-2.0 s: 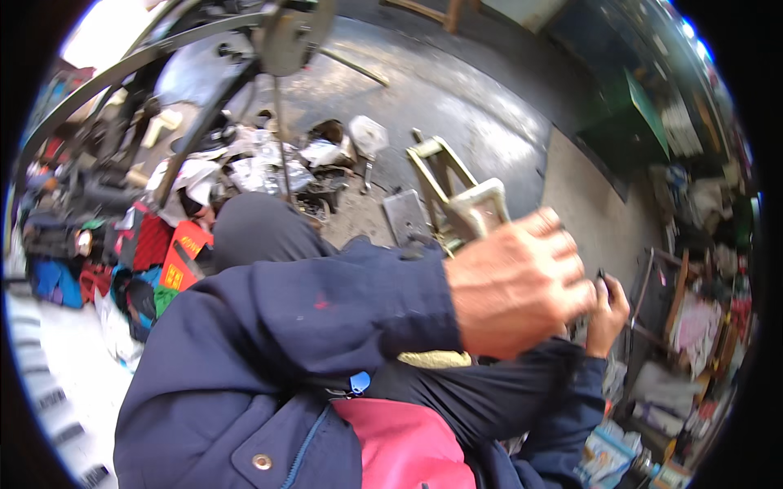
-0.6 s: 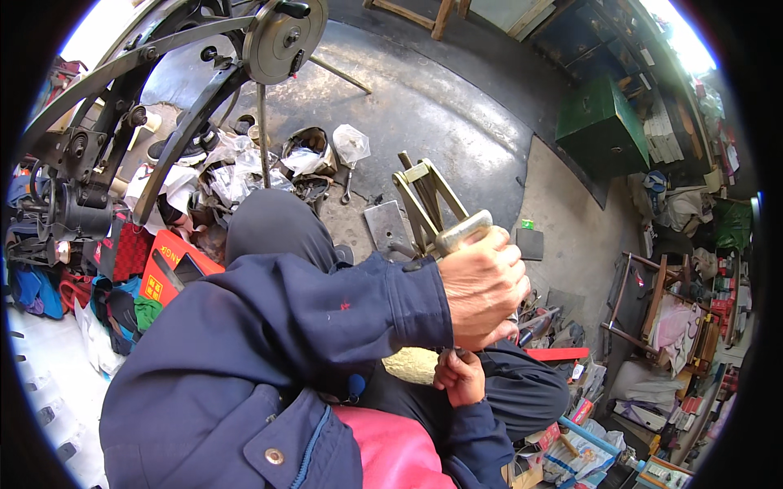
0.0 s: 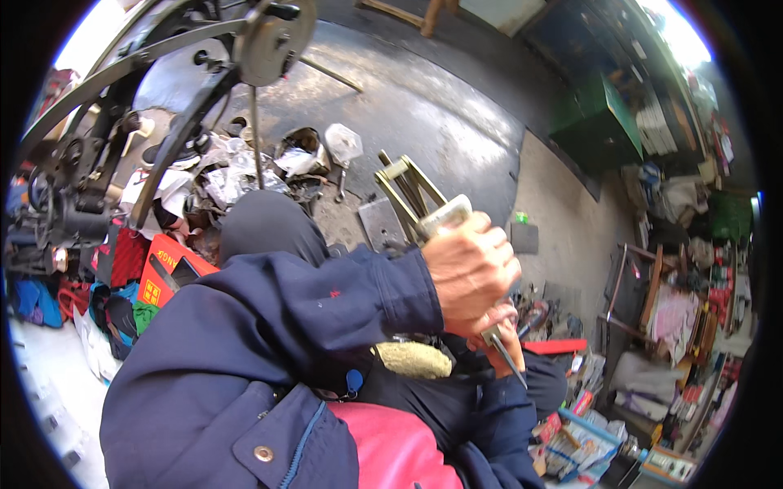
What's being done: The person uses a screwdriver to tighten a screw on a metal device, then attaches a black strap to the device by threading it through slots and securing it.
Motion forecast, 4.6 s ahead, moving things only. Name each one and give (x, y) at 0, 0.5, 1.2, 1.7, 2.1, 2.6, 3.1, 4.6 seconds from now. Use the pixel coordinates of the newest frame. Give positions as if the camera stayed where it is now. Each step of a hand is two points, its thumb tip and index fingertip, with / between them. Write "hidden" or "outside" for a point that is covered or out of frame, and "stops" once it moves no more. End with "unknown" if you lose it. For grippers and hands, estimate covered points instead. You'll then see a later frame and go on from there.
right hand: (494, 326)/(477, 318) (496, 350)/(461, 314) (480, 362)/(488, 349) (498, 358)/(464, 347) (449, 345)/(483, 325) (505, 335)/(462, 332) (474, 343)/(457, 329) (449, 350)/(476, 322)

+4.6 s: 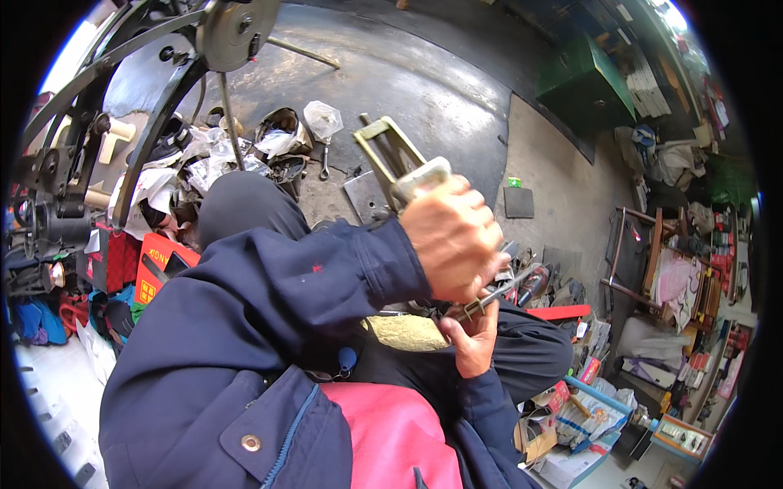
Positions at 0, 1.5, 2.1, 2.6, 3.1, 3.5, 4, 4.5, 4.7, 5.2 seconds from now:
metal scissor jack with crank bar: (425, 205) (421, 219) (427, 219) (422, 222) (418, 219) (410, 219) (412, 214) stops
left hand: (493, 258)/(475, 241) (442, 271)/(477, 223) (452, 271)/(481, 215) (446, 277)/(482, 228) (447, 280)/(478, 226) (442, 279)/(478, 230) (450, 279)/(475, 244) (449, 273)/(478, 228) stops
right hand: (445, 321)/(471, 289) (476, 278)/(435, 280) (484, 291)/(488, 272) (498, 286)/(448, 286) (462, 304)/(481, 268) (497, 285)/(454, 283) (493, 286)/(471, 265) (477, 302)/(531, 274) (470, 307)/(492, 268) (484, 286)/(455, 287)

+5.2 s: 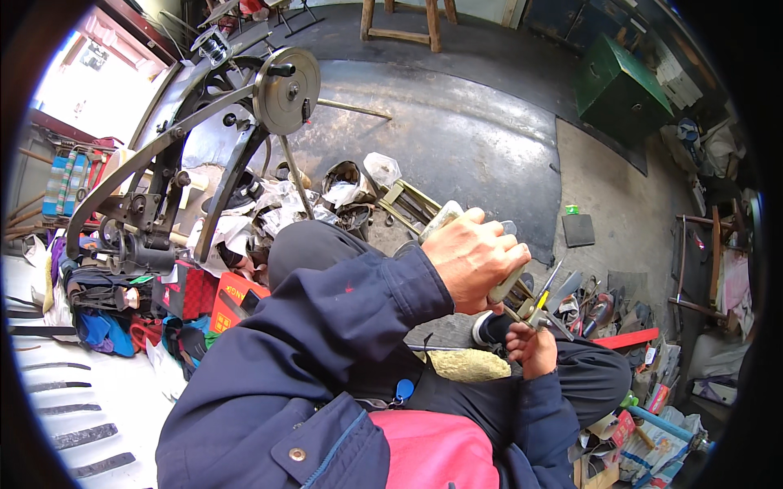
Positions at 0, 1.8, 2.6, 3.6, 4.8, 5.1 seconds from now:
right hand: (539, 316)/(513, 320) (550, 328)/(551, 311) (512, 329)/(512, 320) (533, 332)/(537, 291) (524, 329)/(530, 307) (518, 331)/(521, 319)

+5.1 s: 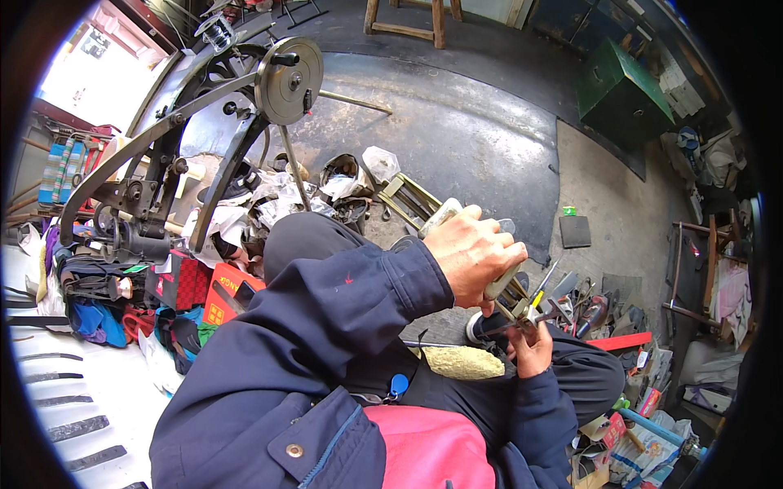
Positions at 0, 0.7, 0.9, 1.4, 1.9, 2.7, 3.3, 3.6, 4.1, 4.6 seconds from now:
right hand: (513, 329)/(516, 317) (527, 326)/(566, 280) (518, 331)/(552, 284) (528, 331)/(538, 305) (544, 314)/(509, 311) (532, 336)/(539, 304) (553, 316)/(512, 320) (509, 332)/(521, 300) (555, 314)/(520, 308) (511, 333)/(550, 283)

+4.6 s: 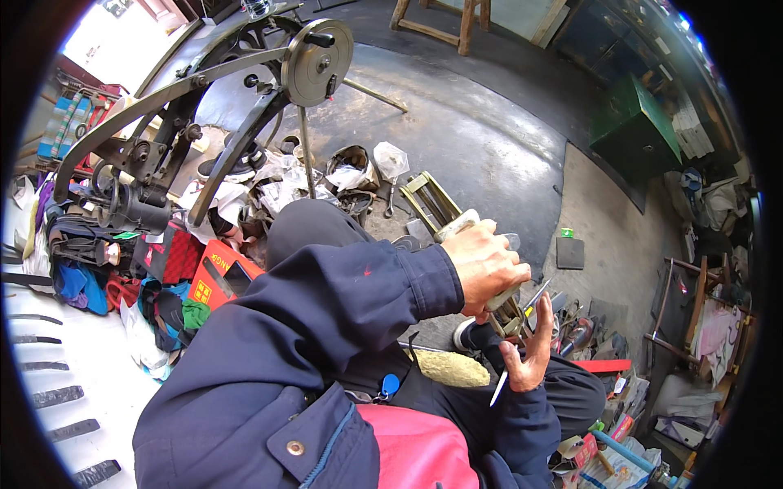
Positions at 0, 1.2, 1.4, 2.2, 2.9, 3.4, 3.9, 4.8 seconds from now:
right hand: (504, 344)/(547, 301) (524, 338)/(500, 335) (529, 333)/(486, 341) (527, 342)/(557, 300) (508, 341)/(528, 317) (543, 333)/(500, 361) (506, 342)/(513, 315) (502, 327)/(503, 318)

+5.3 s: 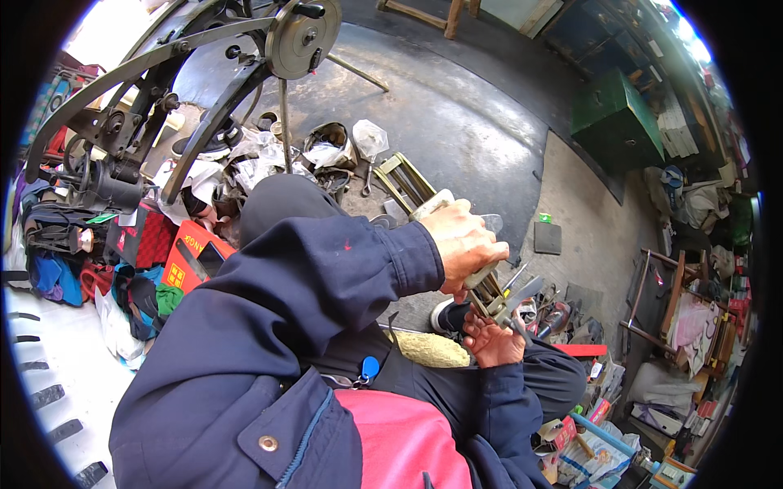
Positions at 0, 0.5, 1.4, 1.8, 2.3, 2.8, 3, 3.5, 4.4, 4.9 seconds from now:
right hand: (519, 311)/(480, 302) (498, 327)/(507, 300) (486, 320)/(498, 302) (508, 320)/(463, 341) (515, 313)/(481, 308) (482, 325)/(500, 303) (478, 321)/(500, 301) (473, 316)/(478, 306) (522, 312)/(477, 311) (487, 329)/(495, 299)

